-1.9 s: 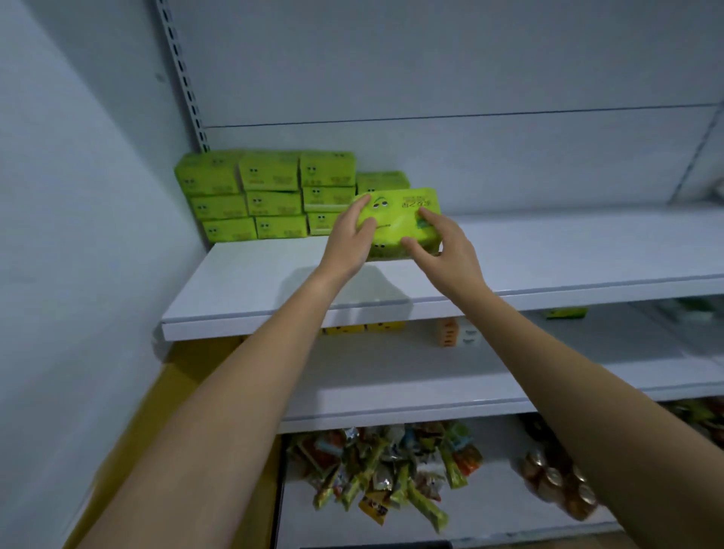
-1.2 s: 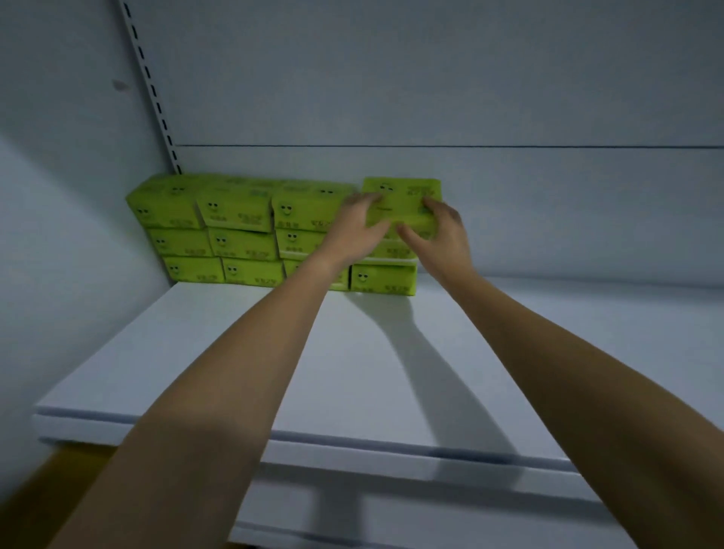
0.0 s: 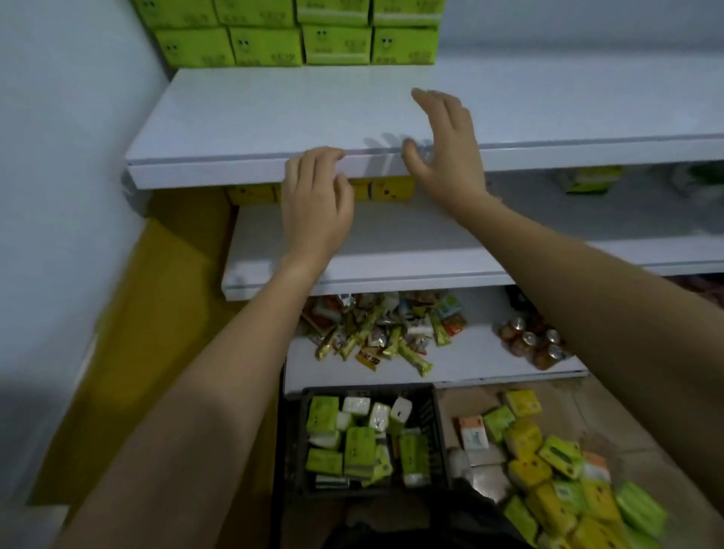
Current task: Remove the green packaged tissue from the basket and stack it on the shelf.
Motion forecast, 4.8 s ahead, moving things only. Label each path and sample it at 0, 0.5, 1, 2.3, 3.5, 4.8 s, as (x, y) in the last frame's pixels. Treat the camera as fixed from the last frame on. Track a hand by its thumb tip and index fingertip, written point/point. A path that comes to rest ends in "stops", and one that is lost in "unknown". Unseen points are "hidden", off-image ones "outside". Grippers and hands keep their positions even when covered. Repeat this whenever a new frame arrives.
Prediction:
green tissue pack: (360, 449) (360, 449) (360, 449) (377, 419) (467, 73) (475, 30)
left hand: (334, 174)/(337, 155) (320, 369)/(316, 352) (352, 456)/(344, 448) (377, 415)/(356, 416) (427, 59)/(416, 41) (472, 70)/(464, 44)
right hand: (409, 140)/(416, 96) (360, 361)/(360, 342) (378, 450)/(377, 433) (388, 416)/(396, 388) (474, 110)/(493, 51) (493, 67)/(499, 34)

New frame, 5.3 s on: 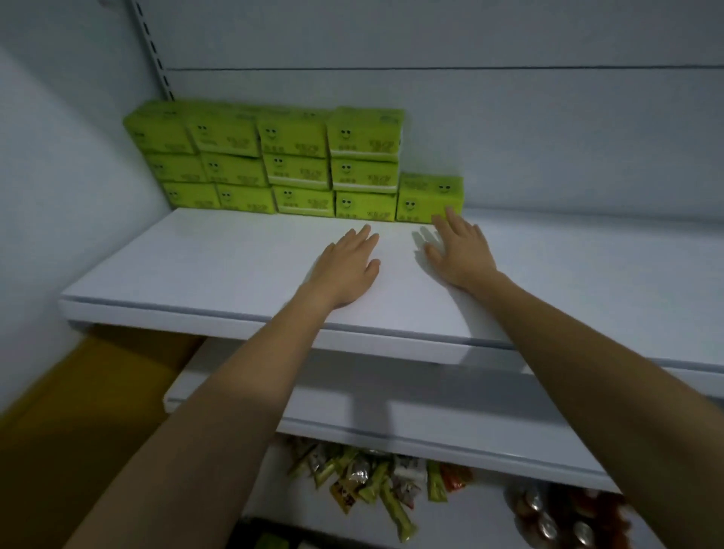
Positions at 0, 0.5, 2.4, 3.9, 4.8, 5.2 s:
green tissue pack: hidden outside outside (170, 346) (450, 169) (447, 169)
left hand: (375, 256)/(373, 228) (196, 441)/(209, 398) outside (138, 312)/(155, 286) (441, 196)/(422, 140) (436, 177)/(426, 154)
right hand: (427, 243)/(436, 213) (239, 424)/(245, 386) outside (195, 359)/(235, 299) (455, 192)/(480, 157) (456, 189)/(471, 161)

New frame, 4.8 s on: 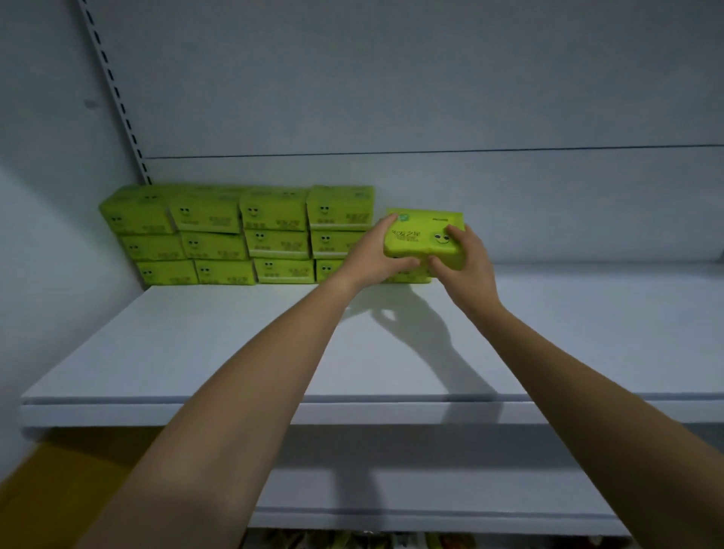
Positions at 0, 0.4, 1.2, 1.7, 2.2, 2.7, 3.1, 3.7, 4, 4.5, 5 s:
green tissue pack: (424, 239) (416, 236) (407, 230) (406, 239) stops
left hand: (418, 261)/(395, 214) (409, 242)/(397, 223) (402, 269)/(400, 246) (345, 304)/(343, 276) (186, 501)/(203, 451) outside outside outside outside outside (114, 548)/(108, 502)
right hand: (430, 257)/(447, 226) (427, 252)/(436, 226) (427, 256)/(442, 228) (374, 299)/(383, 261) (227, 468)/(237, 415) outside outside outside outside outside outside/(197, 509)

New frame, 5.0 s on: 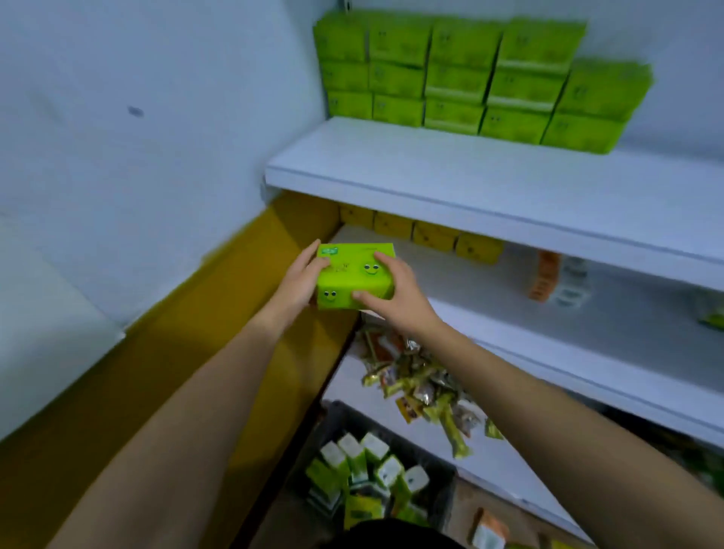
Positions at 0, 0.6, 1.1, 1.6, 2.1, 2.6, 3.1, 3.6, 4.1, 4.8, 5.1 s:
green tissue pack: (355, 274) (454, 136) (574, 66) (626, 42) (625, 44) (622, 53) stops
green tissue pack: (412, 515) (412, 515) (412, 515) (412, 515) (412, 515) (412, 515) (412, 515) (412, 515) (412, 515) (406, 523) (391, 513)
left hand: (326, 258)/(320, 236) (440, 111)/(436, 94) (568, 45)/(557, 21) (603, 61)/(601, 30) (577, 89)/(590, 69) (542, 100)/(548, 77) (362, 245)/(367, 221) (324, 426)/(316, 409) (388, 516)/(384, 500) (408, 520)/(403, 500) (383, 513)/(371, 491)
right hand: (353, 296)/(373, 256) (447, 155)/(481, 112) (563, 81)/(605, 44) (634, 62)/(660, 29) (646, 63)/(661, 36) (597, 106)/(609, 85) (378, 269)/(387, 250) (363, 462)/(371, 437) (403, 528)/(410, 512) (412, 517)/(409, 498) (395, 509)/(406, 490)

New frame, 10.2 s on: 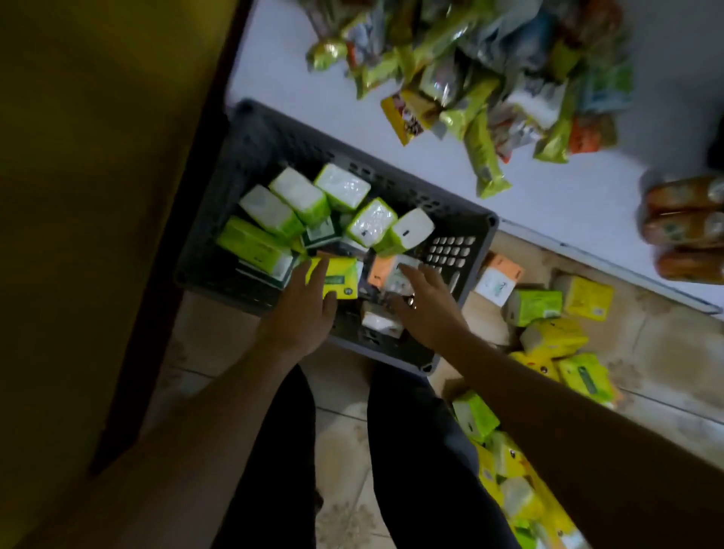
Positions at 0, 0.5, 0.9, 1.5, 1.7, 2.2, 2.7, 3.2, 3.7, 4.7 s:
green tissue pack: (371, 223) (371, 214) (358, 257) hidden hidden hidden hidden hidden hidden hidden
left hand: (333, 283)/(323, 249) (377, 234)/(372, 210) (338, 256)/(320, 232) unknown
right hand: (390, 292)/(400, 257) (384, 229)/(382, 204) (367, 264)/(387, 240) unknown

